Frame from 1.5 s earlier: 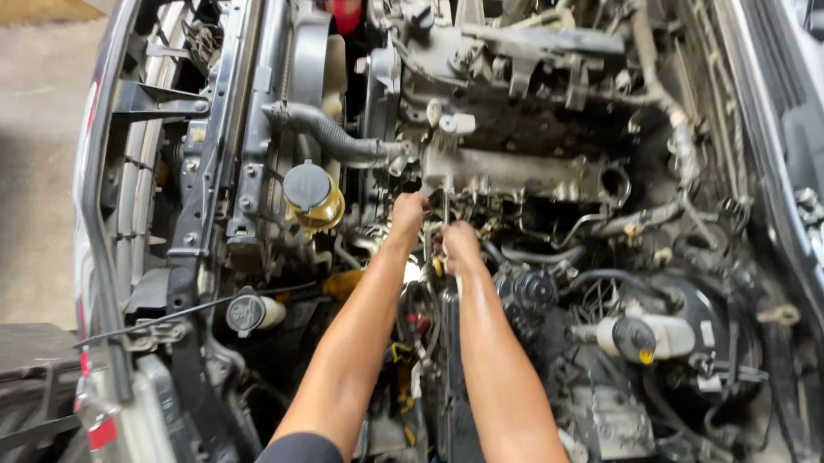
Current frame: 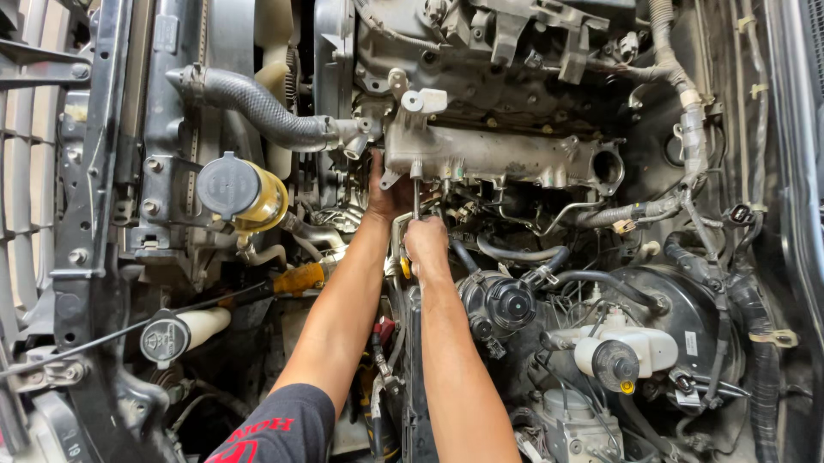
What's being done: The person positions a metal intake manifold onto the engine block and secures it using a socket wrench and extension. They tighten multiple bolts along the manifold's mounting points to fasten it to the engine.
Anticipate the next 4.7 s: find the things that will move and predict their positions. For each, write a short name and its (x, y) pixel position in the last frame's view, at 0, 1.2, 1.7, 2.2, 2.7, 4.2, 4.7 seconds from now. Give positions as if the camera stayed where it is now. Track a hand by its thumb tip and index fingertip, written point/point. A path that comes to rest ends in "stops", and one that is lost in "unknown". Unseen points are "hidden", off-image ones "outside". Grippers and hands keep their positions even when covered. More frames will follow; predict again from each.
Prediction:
chrome socket extension bar: (416, 206) (437, 278) (509, 327) (688, 337) outside outside outside
small silver bolt: hidden (382, 259) (478, 403) hidden hidden hidden hidden
left hand: (371, 149)/(423, 152) (393, 265)/(387, 253) (480, 437)/(472, 377) (329, 384)/(319, 369) (341, 384)/(329, 364) outside outside
right hand: (415, 227)/(410, 229) (442, 330)/(454, 339) (509, 401)/(504, 389) outside outside outside outside

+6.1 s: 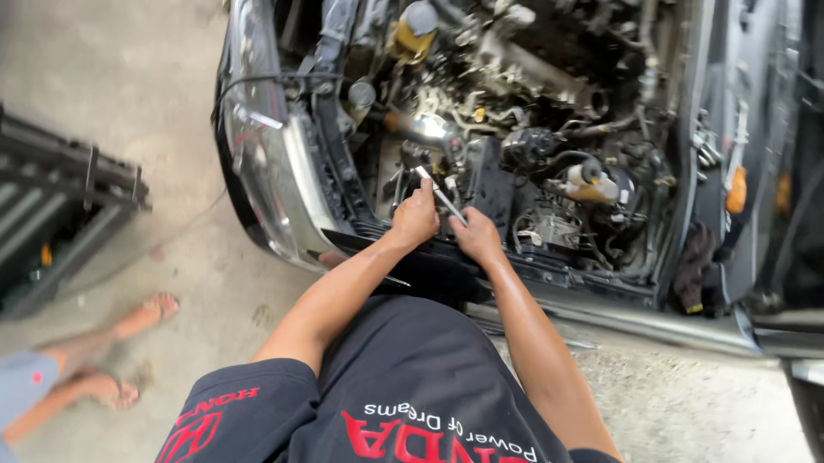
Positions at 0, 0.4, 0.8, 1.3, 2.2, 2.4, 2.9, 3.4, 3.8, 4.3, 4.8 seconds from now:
chrome socket extension bar: (440, 195) (454, 182) (471, 137) (499, 104) (537, 86) (523, 90) (568, 121) (556, 122) (559, 123) (557, 124) (563, 93)
chrome ratchet handle: hidden (392, 179) (397, 175) (449, 132) (490, 107) (484, 124) (549, 162) (539, 160) (539, 159) (537, 160) (546, 132)
left hand: (434, 210)/(429, 190) (409, 195)/(405, 192) (403, 183)/(397, 184) (464, 124)/(459, 134) (509, 113)/(497, 117) (526, 138)/(507, 132) (471, 88)/(491, 94) (478, 76)/(497, 78) (481, 73)/(504, 71) stops
right hand: (453, 217)/(461, 220) (465, 206)/(460, 216) (469, 168)/(465, 172) (483, 110)/(478, 111) (526, 99)/(518, 102) (523, 117)/(510, 115) (579, 144)/(559, 138) (567, 144)/(547, 139) (569, 145)/(550, 141) (567, 144)/(548, 142) (581, 116)/(554, 112)

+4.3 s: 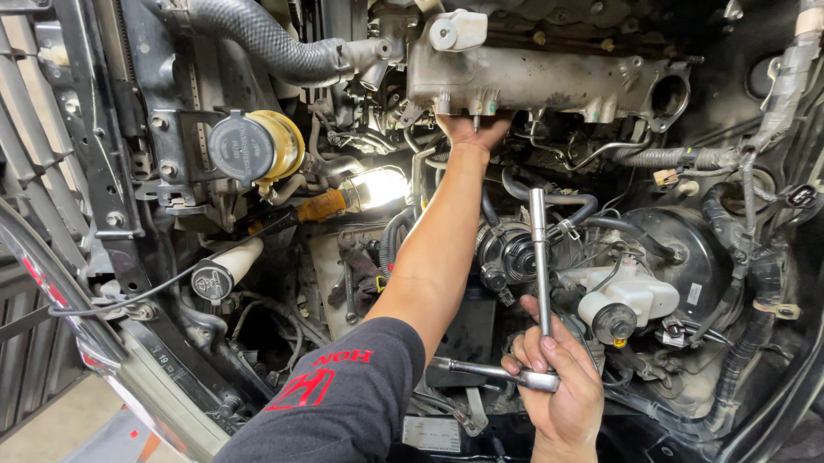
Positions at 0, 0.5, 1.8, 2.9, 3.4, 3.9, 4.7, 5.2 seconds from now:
chrome socket extension bar: (541, 268) (542, 229) (559, 229) (533, 209) (492, 200) (517, 206) (494, 149) (498, 146)
chrome ratchet handle: (492, 372) (498, 346) (504, 333) (499, 309) (428, 292) (420, 307) (317, 320) (328, 314)
left hand: (436, 91)/(477, 70) (437, 88)/(479, 67) (453, 80)/(506, 63) (466, 84)/(507, 71) (493, 299)/(456, 279) (512, 335)/(457, 312) (347, 289)/(347, 289) (349, 289)/(352, 288)
right hand: (549, 338)/(525, 301) (567, 312)/(527, 265) (581, 307)/(547, 259) (561, 251)/(526, 233) (508, 227)/(491, 225) (518, 205)/(504, 218) (488, 158)/(484, 155) (492, 151)/(489, 144)

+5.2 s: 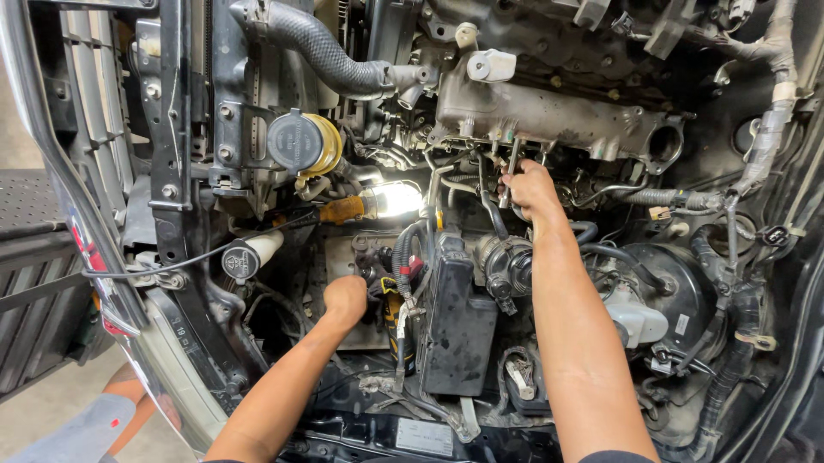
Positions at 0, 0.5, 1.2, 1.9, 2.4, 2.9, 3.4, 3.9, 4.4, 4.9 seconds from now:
chrome socket extension bar: (510, 174) (507, 169) (508, 177) (512, 178) (511, 179) (519, 187) (515, 183) (514, 183) (517, 186) (520, 190)
left hand: (355, 293)/(357, 293) (456, 123)/(481, 109) (456, 108)/(493, 90) (457, 111)/(494, 92) (455, 113)/(493, 95) (466, 108)/(498, 91) (462, 112)/(495, 93) (465, 105)/(497, 84) (473, 106)/(508, 88) (471, 111)/(501, 94)
right hand: (504, 177)/(501, 170) (496, 183)/(494, 175) (505, 172)/(500, 170) (513, 158)/(508, 163) (516, 157)/(509, 164) (527, 164)/(514, 175) (518, 158)/(514, 165) (517, 158)/(511, 165) (521, 161)/(514, 168) (525, 161)/(519, 166)

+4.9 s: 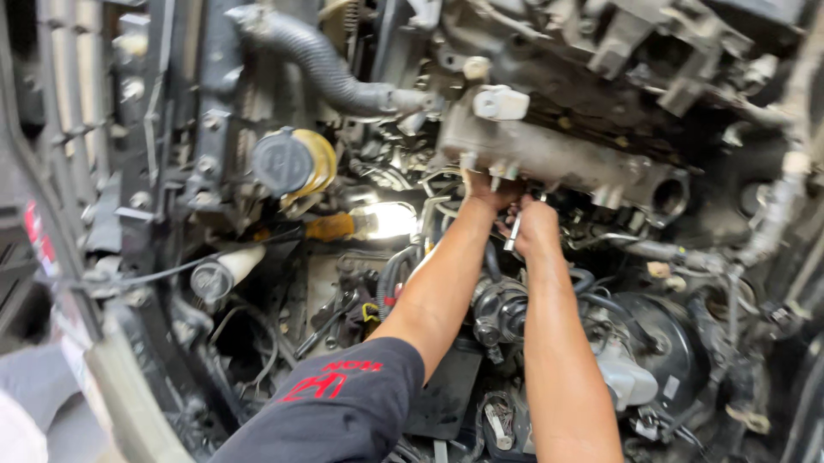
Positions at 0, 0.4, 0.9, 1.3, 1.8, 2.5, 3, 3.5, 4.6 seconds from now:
chrome socket extension bar: (516, 225) (516, 222) (507, 217) (507, 214) (506, 211) (508, 215) (503, 214) (506, 216) (509, 221)
left hand: (475, 141)/(507, 127) (472, 133)/(506, 118) (471, 134)/(506, 124) (460, 135)/(494, 122) (454, 134)/(493, 120) (468, 132)/(508, 124) (470, 129)/(506, 120) (474, 126)/(507, 115) (470, 138)/(504, 122)
right hand: (525, 196)/(518, 201) (522, 198)/(514, 202) (508, 198)/(504, 197) (513, 194)/(507, 188) (511, 193)/(507, 188) (518, 183)/(507, 187) (515, 173)/(506, 173) (507, 184)/(504, 180) (508, 197)/(505, 196)

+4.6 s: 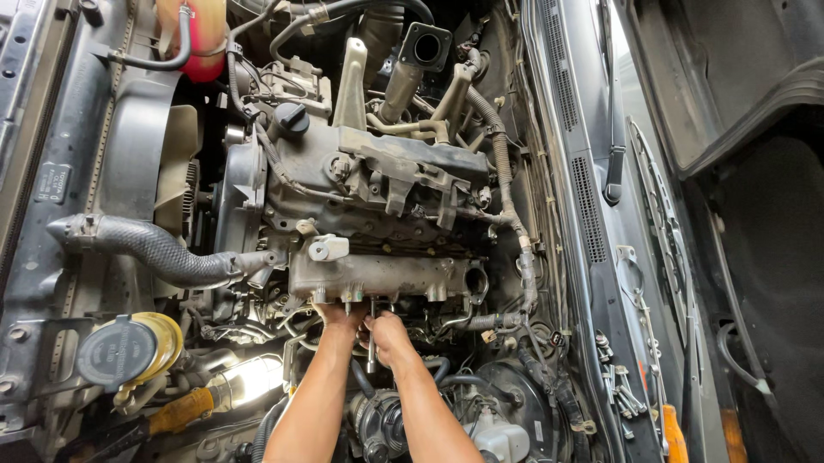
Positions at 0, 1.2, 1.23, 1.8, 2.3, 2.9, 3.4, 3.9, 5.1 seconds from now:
chrome socket extension bar: (372, 337) (374, 336) (374, 338) (371, 335) (371, 332) (370, 331) (372, 328) (371, 330) (365, 320)
left hand: (317, 277)/(342, 258) (314, 285)/(324, 258) (316, 281)/(331, 257) (322, 267)/(346, 249) (321, 264)/(349, 253) (318, 266)/(340, 248) (318, 272)/(343, 254) (318, 272)/(345, 256) (298, 251)/(322, 234)
right hand: (364, 316)/(362, 316) (365, 317)/(364, 314) (365, 317)/(364, 314) (366, 308)/(362, 315) (365, 298)/(364, 303) (371, 314)/(363, 326) (374, 311)/(366, 322) (369, 314)/(364, 315) (359, 313)/(351, 324)

